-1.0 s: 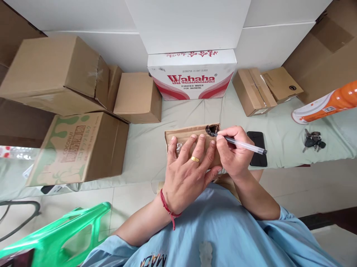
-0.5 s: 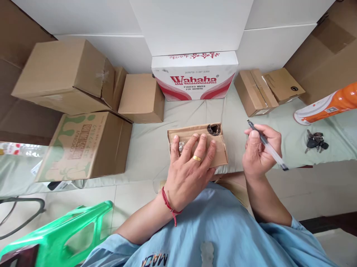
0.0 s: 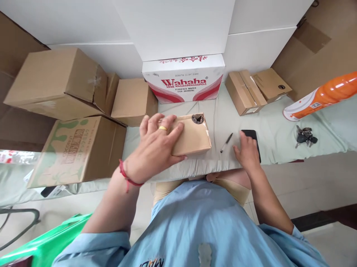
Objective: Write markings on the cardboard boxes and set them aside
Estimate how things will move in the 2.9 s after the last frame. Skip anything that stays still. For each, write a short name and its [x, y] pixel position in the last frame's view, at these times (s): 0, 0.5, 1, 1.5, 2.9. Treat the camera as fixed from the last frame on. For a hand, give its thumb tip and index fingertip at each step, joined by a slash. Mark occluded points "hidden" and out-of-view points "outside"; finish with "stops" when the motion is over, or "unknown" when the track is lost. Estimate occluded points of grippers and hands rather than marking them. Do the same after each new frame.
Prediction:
small cardboard box with a torn, black-marked corner: [187, 136] [198, 124] [203, 131] [201, 129] hidden
black smartphone: [250, 144] [249, 143] [250, 144] [244, 141] [207, 156]
left hand: [183, 155]/[184, 125] [196, 143]/[197, 120] [201, 147]/[206, 126] [203, 144]/[206, 123] unknown
right hand: [236, 145]/[241, 132] [240, 153]/[255, 149] [242, 151]/[254, 144] [221, 157]/[252, 133] [207, 160]/[214, 147]

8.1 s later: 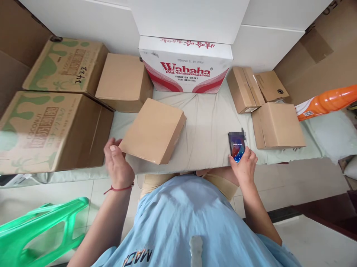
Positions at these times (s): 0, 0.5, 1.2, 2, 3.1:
plain taped cardboard box with a dark corner mark: [153, 131] [186, 143] [206, 142] [197, 140] [171, 138]
left hand: [150, 150]/[142, 135] [149, 154]/[149, 151] [170, 152]/[172, 144] [165, 150]/[167, 149] [135, 143]/[143, 152]
right hand: [230, 154]/[244, 146] [222, 147]/[221, 142] [226, 150]/[223, 147] [219, 154]/[216, 152] [192, 173]/[191, 151]

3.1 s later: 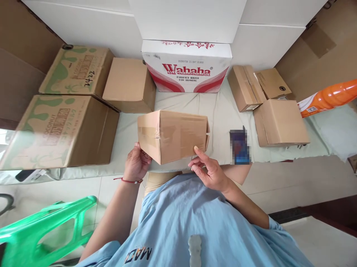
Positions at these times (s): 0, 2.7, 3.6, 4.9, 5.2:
plain taped cardboard box with a dark corner mark: [173, 136] [184, 147] [200, 137] [205, 127] [195, 117]
pen with a clear barrel and black grip: [245, 136] [245, 136] hidden [254, 126] [289, 137]
left hand: [139, 141]/[146, 150] [152, 142]/[154, 136] [183, 138]/[184, 123] [199, 159]/[183, 116] [196, 148]/[174, 110]
right hand: [194, 169]/[192, 148] [225, 152]/[215, 141] [233, 130]/[232, 126] [252, 130]/[254, 127] [271, 135]/[271, 129]

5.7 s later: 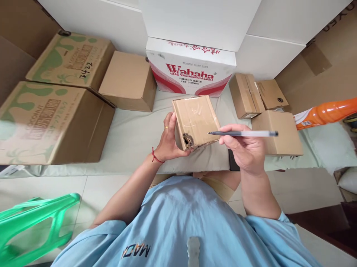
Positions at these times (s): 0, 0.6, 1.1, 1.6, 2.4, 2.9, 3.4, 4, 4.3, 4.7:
pen with a clear barrel and black grip: [243, 133] [212, 129] [215, 130] [213, 132] [214, 131] [215, 130] [214, 132] [218, 132] [216, 133] [212, 135]
right hand: [224, 138]/[221, 132] [194, 134]/[193, 134] [199, 137]/[197, 142] [193, 137]/[190, 135] [196, 135]/[193, 137] [197, 135]/[194, 138] [197, 136]/[194, 138] [201, 139]/[198, 144] [196, 139]/[193, 139] [193, 138]/[190, 137]

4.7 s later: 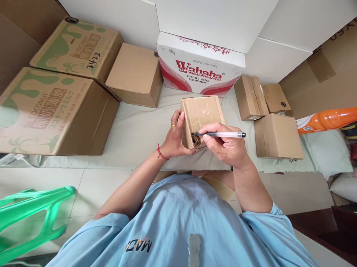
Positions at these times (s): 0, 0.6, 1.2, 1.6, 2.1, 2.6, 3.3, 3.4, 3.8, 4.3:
plain taped cardboard box with a dark corner mark: [203, 122] [204, 122] [205, 116] [214, 95] [202, 88] [206, 89] [216, 91] [219, 91] [221, 95] [219, 90]
pen with a clear barrel and black grip: [221, 134] [228, 135] [229, 147] [218, 139] stops
black smartphone: hidden hidden [240, 152] [240, 152] [241, 153] [240, 153] [241, 151] [241, 150] [249, 147] [269, 155]
left hand: [200, 152]/[186, 111] [199, 152]/[185, 111] [198, 145]/[184, 105] [203, 125]/[201, 84] [193, 122]/[187, 94] [200, 109]/[195, 66] [209, 120]/[209, 90] [211, 119]/[212, 89] [203, 110]/[211, 97] [205, 99]/[210, 106]
right hand: [203, 136]/[199, 135] [210, 139]/[207, 143] [230, 147]/[224, 141] [236, 152]/[246, 143] [229, 161]/[247, 155] [230, 163]/[244, 157] [230, 162]/[242, 151] [228, 160]/[242, 148] [217, 155]/[241, 137] [212, 154]/[245, 139]

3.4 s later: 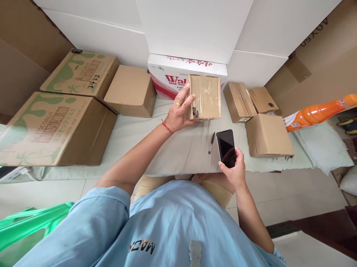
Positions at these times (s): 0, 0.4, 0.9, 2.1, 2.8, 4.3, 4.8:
plain taped cardboard box with a dark corner mark: [204, 97] [203, 100] [202, 96] [200, 96] [189, 97] [178, 101] [183, 106]
black smartphone: [226, 148] [217, 140] [220, 140] [223, 142] [233, 140] [211, 124] [234, 134]
left hand: [200, 123]/[197, 96] [189, 115]/[195, 103] [190, 105]/[196, 111] [189, 91]/[191, 62] [183, 83]/[168, 81] [184, 124]/[192, 118] [182, 126]/[193, 117]
right hand: [221, 161]/[234, 148] [207, 156]/[226, 136] [199, 154]/[227, 137] [202, 156]/[231, 139] [214, 154]/[239, 140] [196, 145]/[226, 125] [219, 146]/[243, 134]

